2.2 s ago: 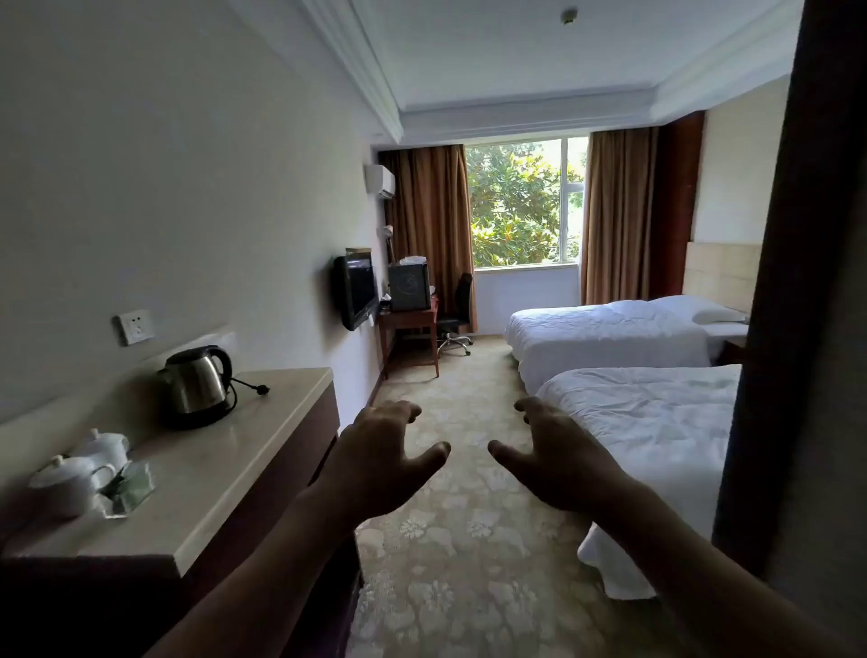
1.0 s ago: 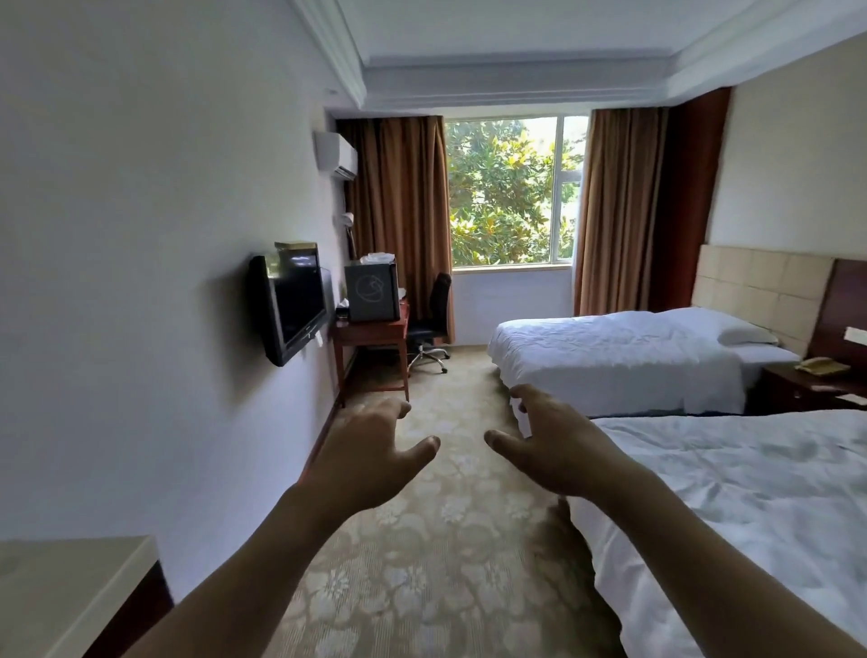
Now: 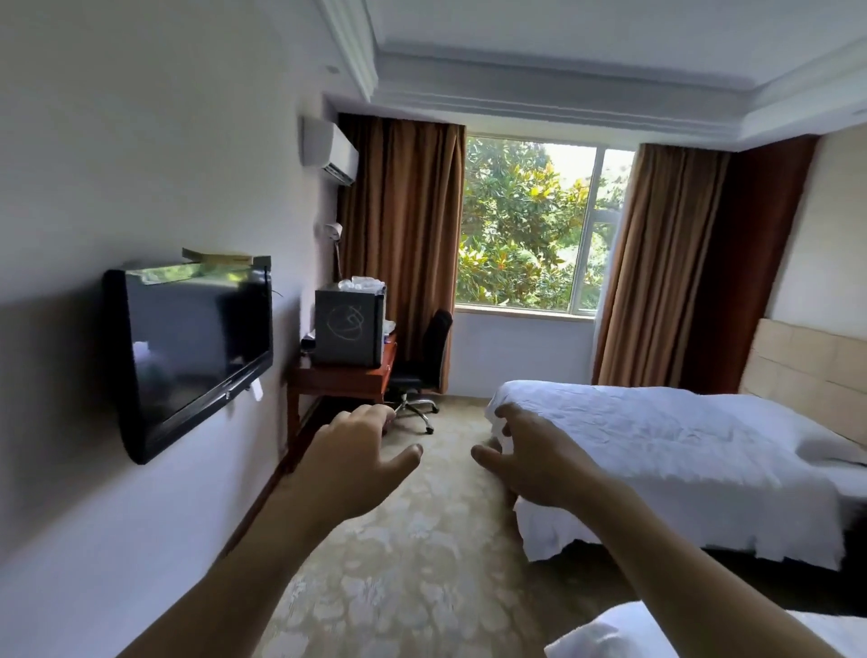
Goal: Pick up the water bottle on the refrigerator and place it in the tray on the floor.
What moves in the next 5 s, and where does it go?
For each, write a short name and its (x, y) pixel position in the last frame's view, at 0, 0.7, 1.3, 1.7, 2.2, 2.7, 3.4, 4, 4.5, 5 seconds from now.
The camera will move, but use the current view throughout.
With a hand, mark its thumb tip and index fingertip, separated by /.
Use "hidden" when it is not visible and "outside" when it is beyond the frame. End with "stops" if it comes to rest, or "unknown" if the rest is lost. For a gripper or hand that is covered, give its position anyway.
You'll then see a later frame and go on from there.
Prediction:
clear water bottle with orange-marked label: hidden hidden (343, 285) (343, 285) (343, 285) (343, 285) (343, 285) (343, 285) (343, 284) (341, 265)
left hand: (420, 442)/(397, 408) (434, 331)/(420, 321) (417, 306)/(407, 297) (403, 295)/(395, 289) (391, 295)/(381, 289) (403, 285)/(394, 280) (380, 280)/(375, 278) (353, 277)/(350, 277) (349, 285)/(343, 281) (347, 265)/(346, 264)
right hand: (469, 446)/(494, 409) (453, 333)/(463, 319) (436, 307)/(444, 296) (420, 294)/(428, 284) (407, 291)/(413, 285) (421, 286)/(424, 277) (394, 283)/(396, 275) (370, 283)/(368, 276) (373, 290)/(368, 285) (370, 270)/(367, 266)

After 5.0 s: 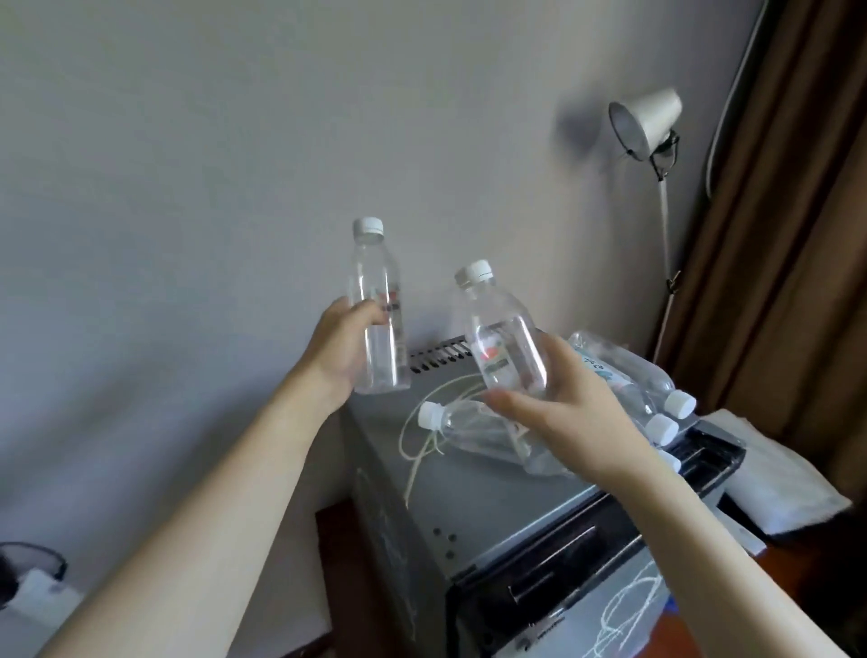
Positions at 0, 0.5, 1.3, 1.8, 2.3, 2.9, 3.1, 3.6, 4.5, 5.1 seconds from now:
clear water bottle with orange-marked label: (377, 309) (177, 316) hidden hidden hidden hidden hidden hidden hidden hidden
clear water bottle with white cap: (512, 369) (364, 303) hidden hidden hidden hidden hidden hidden hidden hidden
left hand: (387, 317)/(390, 312) (167, 294)/(205, 290) unknown
right hand: (483, 399)/(503, 352) (339, 288)/(341, 285) unknown

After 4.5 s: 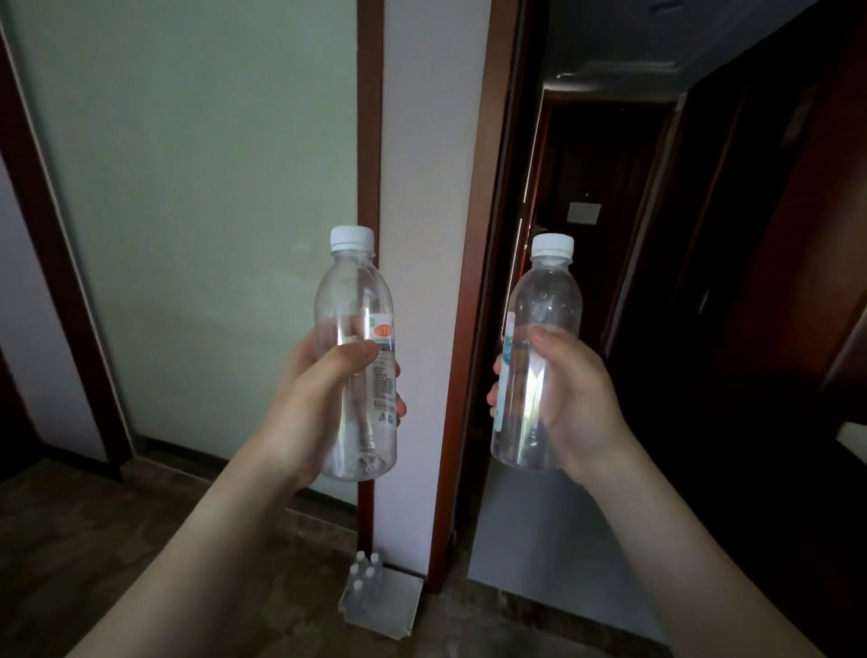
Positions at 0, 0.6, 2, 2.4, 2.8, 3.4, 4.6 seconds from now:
clear water bottle with orange-marked label: (356, 357) (377, 342) (375, 588) (379, 607) (376, 604) (371, 573) hidden
clear water bottle with white cap: (538, 357) (437, 333) (395, 572) (391, 582) (390, 580) (382, 563) hidden
left hand: (382, 356)/(387, 342) (388, 336)/(384, 341) (383, 593)/(368, 582) (384, 606)/(368, 603) (383, 602)/(369, 608) (381, 572)/(375, 573) (250, 195)/(246, 184)
right hand: (521, 334)/(502, 338) (420, 336)/(427, 333) (385, 585)/(391, 567) (382, 594)/(389, 573) (380, 593)/(387, 574) (386, 562)/(394, 548) (272, 208)/(269, 191)

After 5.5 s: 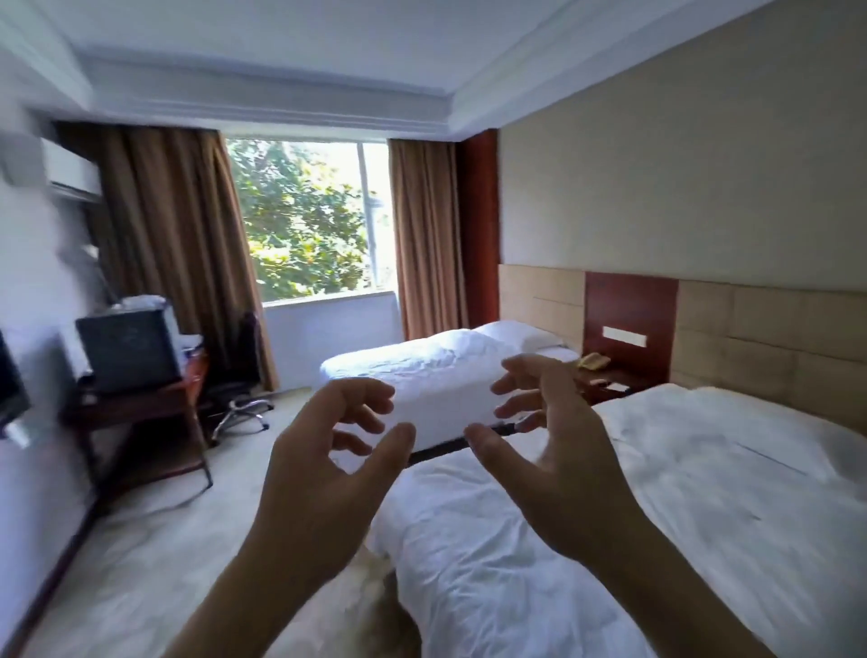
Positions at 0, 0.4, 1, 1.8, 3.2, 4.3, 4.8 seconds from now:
left hand: (410, 438)/(401, 403) outside outside (144, 300)/(139, 293) (186, 279)/(181, 277) (151, 290)/(145, 286) (140, 305)/(135, 298)
right hand: (459, 437)/(496, 368) (62, 480)/(103, 401) (10, 375)/(40, 334) (173, 300)/(182, 284) (206, 283)/(209, 276) (170, 289)/(172, 284) (159, 298)/(158, 293)

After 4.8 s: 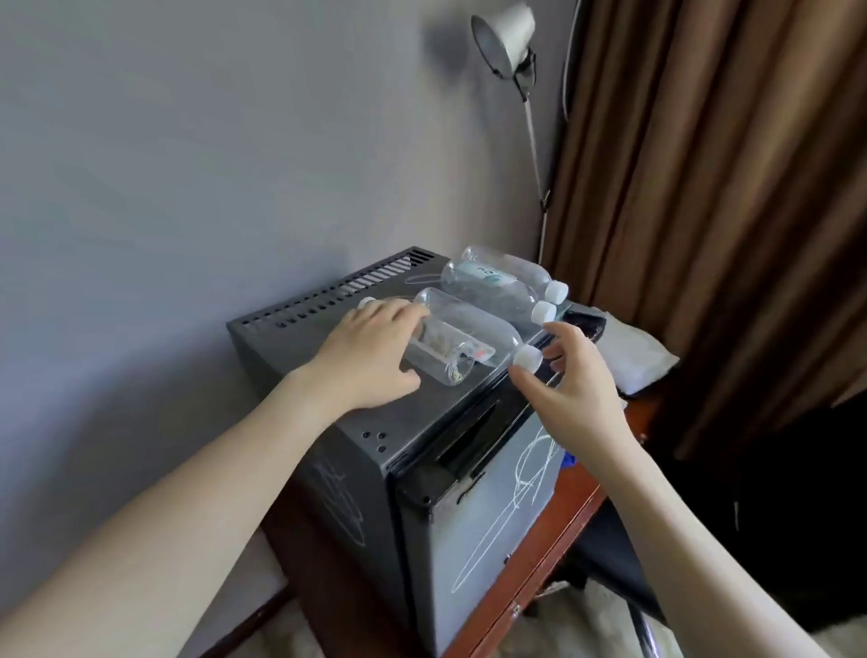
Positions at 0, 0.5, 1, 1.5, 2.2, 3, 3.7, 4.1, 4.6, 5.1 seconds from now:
clear water bottle with white cap: (427, 346) (417, 353) (201, 265) outside hidden hidden hidden hidden hidden hidden
clear water bottle with white cap: (474, 330) (462, 320) (348, 258) (95, 308) hidden hidden hidden hidden hidden hidden
left hand: (411, 371)/(424, 313) (416, 364)/(429, 312) (216, 261)/(186, 226) outside unknown
right hand: (514, 363)/(540, 323) (497, 350)/(506, 324) (375, 185)/(373, 187) (12, 177)/outside unknown

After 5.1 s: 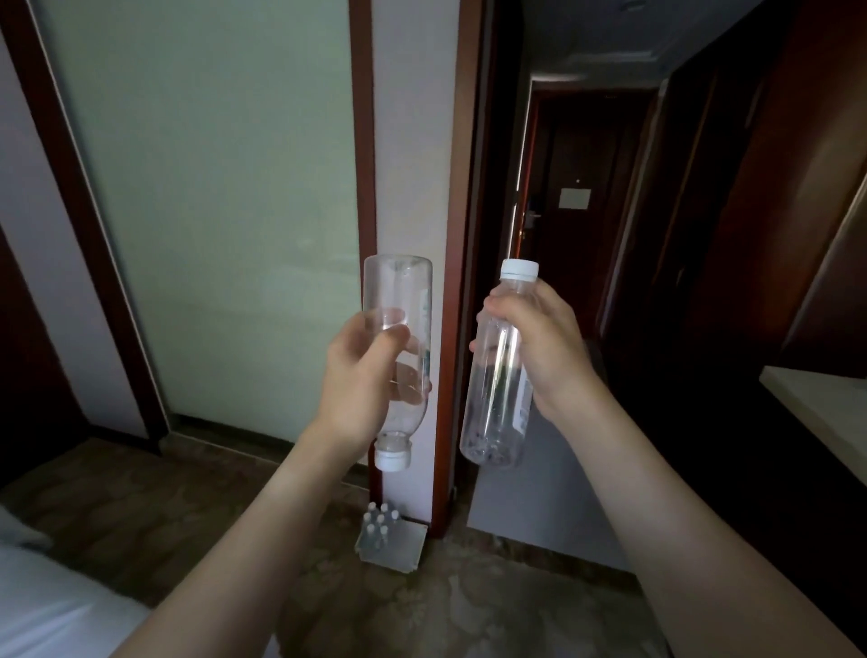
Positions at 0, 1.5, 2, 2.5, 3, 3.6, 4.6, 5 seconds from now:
clear water bottle with white cap: (397, 358) (370, 387) (389, 492) (403, 525) (400, 528) (397, 526) hidden hidden
clear water bottle with white cap: (501, 366) (393, 357) (390, 452) (407, 509) (407, 517) (407, 519) hidden hidden
left hand: (403, 329)/(407, 325) (367, 374)/(371, 388) (382, 481)/(388, 488) (397, 521)/(400, 520) (394, 524)/(400, 523) (394, 520)/(402, 526) (316, 295)/(310, 291) (272, 208)/(262, 203)
right hand: (486, 305)/(489, 297) (386, 350)/(387, 349) (390, 449)/(388, 446) (405, 515)/(403, 508) (407, 524)/(402, 515) (412, 517)/(413, 505) (327, 294)/(327, 289) (286, 209)/(285, 200)

